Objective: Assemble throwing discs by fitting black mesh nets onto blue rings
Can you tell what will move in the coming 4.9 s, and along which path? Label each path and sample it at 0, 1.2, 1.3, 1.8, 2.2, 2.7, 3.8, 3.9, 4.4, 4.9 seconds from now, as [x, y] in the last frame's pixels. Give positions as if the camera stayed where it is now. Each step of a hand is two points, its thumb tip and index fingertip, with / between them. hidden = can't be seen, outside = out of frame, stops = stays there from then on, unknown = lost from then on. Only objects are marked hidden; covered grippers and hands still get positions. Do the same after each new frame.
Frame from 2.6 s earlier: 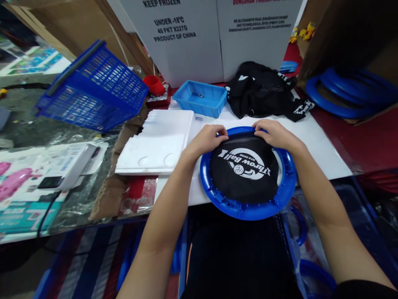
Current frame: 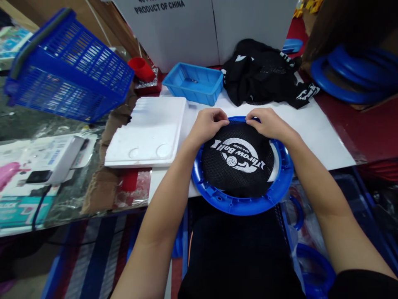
blue plastic ring: [243, 165] [241, 165] [241, 165] [242, 165] [241, 164] [242, 165] [246, 149] [249, 143] [243, 169] [245, 172]
black mesh net with Throw Ball logo: [239, 158] [236, 157] [237, 158] [238, 157] [237, 157] [237, 157] [242, 144] [245, 140] [241, 166] [244, 169]
left hand: [228, 123]/[227, 123] [226, 122]/[223, 119] [226, 122]/[223, 119] [227, 120]/[224, 118] [226, 121]/[222, 117] [227, 122]/[225, 120] [219, 125]/[218, 126] [219, 128]/[212, 133] [234, 134]/[231, 130] [232, 152]/[218, 150]
right hand: [246, 122]/[243, 126] [244, 120]/[243, 123] [245, 120]/[244, 123] [236, 119]/[235, 121] [234, 119]/[235, 121] [236, 121]/[237, 123] [257, 119]/[263, 121] [259, 122]/[268, 124] [242, 143]/[244, 141] [251, 146]/[257, 143]

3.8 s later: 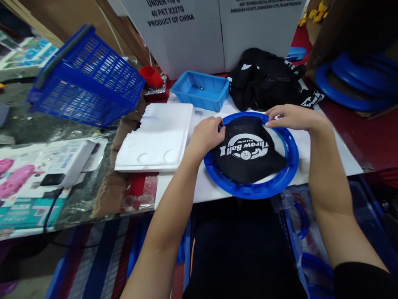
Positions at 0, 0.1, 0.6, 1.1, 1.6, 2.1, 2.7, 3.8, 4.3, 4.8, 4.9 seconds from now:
blue plastic ring: [251, 155] [254, 149] [249, 176] [250, 178] [250, 179] [245, 166] [250, 166] [250, 165] [252, 162] stops
black mesh net with Throw Ball logo: [247, 149] [250, 146] [247, 172] [249, 174] [248, 174] [243, 161] [248, 161] [248, 160] [251, 158] stops
left hand: [225, 130]/[224, 132] [224, 133]/[218, 139] [240, 141]/[237, 136] [237, 158]/[223, 155] [231, 149]/[228, 146] [229, 129]/[229, 129] [229, 138]/[228, 139] [227, 128]/[226, 125] [229, 127]/[228, 125] [232, 125]/[230, 124] [232, 126]/[230, 124]
right hand: [262, 126]/[269, 128] [265, 129]/[273, 130] [248, 149]/[250, 147] [256, 152]/[262, 149] [259, 151]/[260, 146] [257, 138]/[265, 135] [262, 132]/[266, 130] [264, 126]/[265, 131] [268, 125]/[267, 130] [270, 128]/[275, 132] [270, 128]/[274, 131]

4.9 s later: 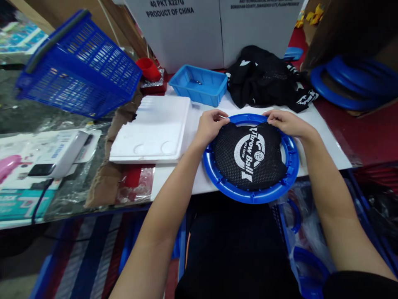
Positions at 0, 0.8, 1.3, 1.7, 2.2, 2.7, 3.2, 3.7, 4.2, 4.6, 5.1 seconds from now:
blue plastic ring: [251, 158] [251, 156] [250, 159] [251, 158] [250, 160] [251, 164] [251, 163] [250, 167] stops
black mesh net with Throw Ball logo: [249, 154] [249, 151] [249, 154] [249, 153] [249, 155] [249, 159] [249, 158] [248, 161] stops
left hand: [229, 120]/[228, 118] [233, 119]/[233, 116] [234, 121]/[233, 119] [242, 131]/[243, 128] [247, 138]/[239, 133] [242, 127]/[240, 124] [244, 129]/[244, 128] [242, 124]/[240, 123] [241, 123]/[239, 123] [239, 123]/[242, 109] [240, 135]/[240, 128]
right hand: [267, 123]/[270, 127] [271, 123]/[274, 126] [269, 125]/[273, 128] [270, 123]/[274, 128] [270, 121]/[267, 123] [260, 134]/[253, 129] [259, 132]/[255, 134] [260, 134]/[263, 132] [260, 124]/[262, 126] stops

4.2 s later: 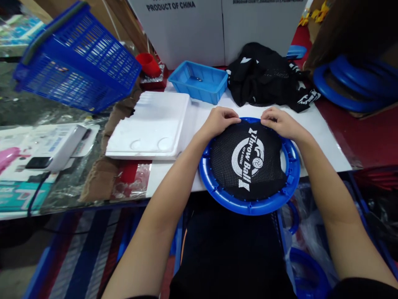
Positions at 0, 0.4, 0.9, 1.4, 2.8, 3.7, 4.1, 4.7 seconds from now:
left hand: [240, 120]/[238, 121] [237, 121]/[241, 107] [239, 133]/[239, 126] [241, 137]/[239, 132] [240, 120]/[240, 120] [243, 124]/[244, 124] [244, 120]/[245, 122] [241, 124]/[242, 125]
right hand: [259, 122]/[262, 125] [259, 123]/[261, 125] [260, 124]/[261, 127] [250, 134]/[244, 131] [251, 120]/[253, 122] [250, 120]/[247, 121] stops

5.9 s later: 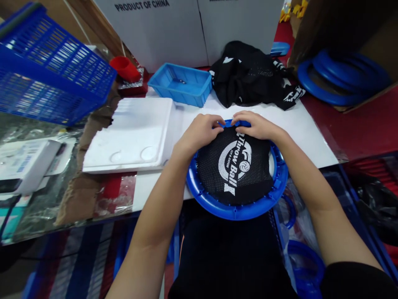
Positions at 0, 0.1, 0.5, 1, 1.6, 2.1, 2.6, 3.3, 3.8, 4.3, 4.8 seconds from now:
blue plastic ring: [237, 169] [236, 170] [238, 170] [237, 154] [235, 163] [235, 167] stops
black mesh net with Throw Ball logo: [235, 164] [235, 164] [235, 163] [236, 149] [236, 160] stops
left hand: [223, 130]/[227, 128] [221, 130]/[226, 126] [225, 134]/[228, 128] [211, 128]/[211, 124] [240, 147]/[242, 136] [227, 140]/[222, 137] [219, 126]/[220, 127] [219, 126]/[220, 126] [221, 130]/[218, 128] [216, 130]/[218, 126] [216, 127]/[215, 120]
right hand: [236, 131]/[230, 128] [236, 130]/[231, 127] [236, 128]/[233, 131] [245, 121]/[242, 117] [242, 140]/[244, 139] [241, 137]/[235, 130] [240, 122]/[241, 126] stops

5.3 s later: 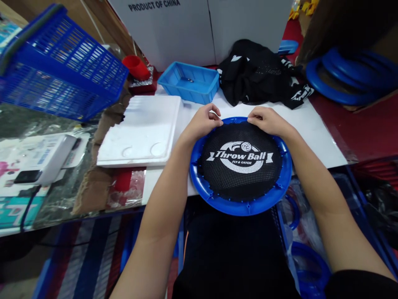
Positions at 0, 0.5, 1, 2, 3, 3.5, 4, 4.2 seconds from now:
left hand: [221, 124]/[218, 115] [220, 125]/[216, 114] [219, 123]/[215, 115] [233, 129]/[236, 127] [236, 138]/[237, 133] [236, 131]/[238, 131] [230, 120]/[234, 121] [231, 119]/[233, 117]
right hand: [247, 120]/[250, 124] [246, 121]/[249, 123] [247, 121]/[249, 123] [244, 124]/[239, 127] [241, 124]/[240, 127] [241, 125]/[241, 126] [240, 121]/[240, 122] [239, 119]/[240, 122]

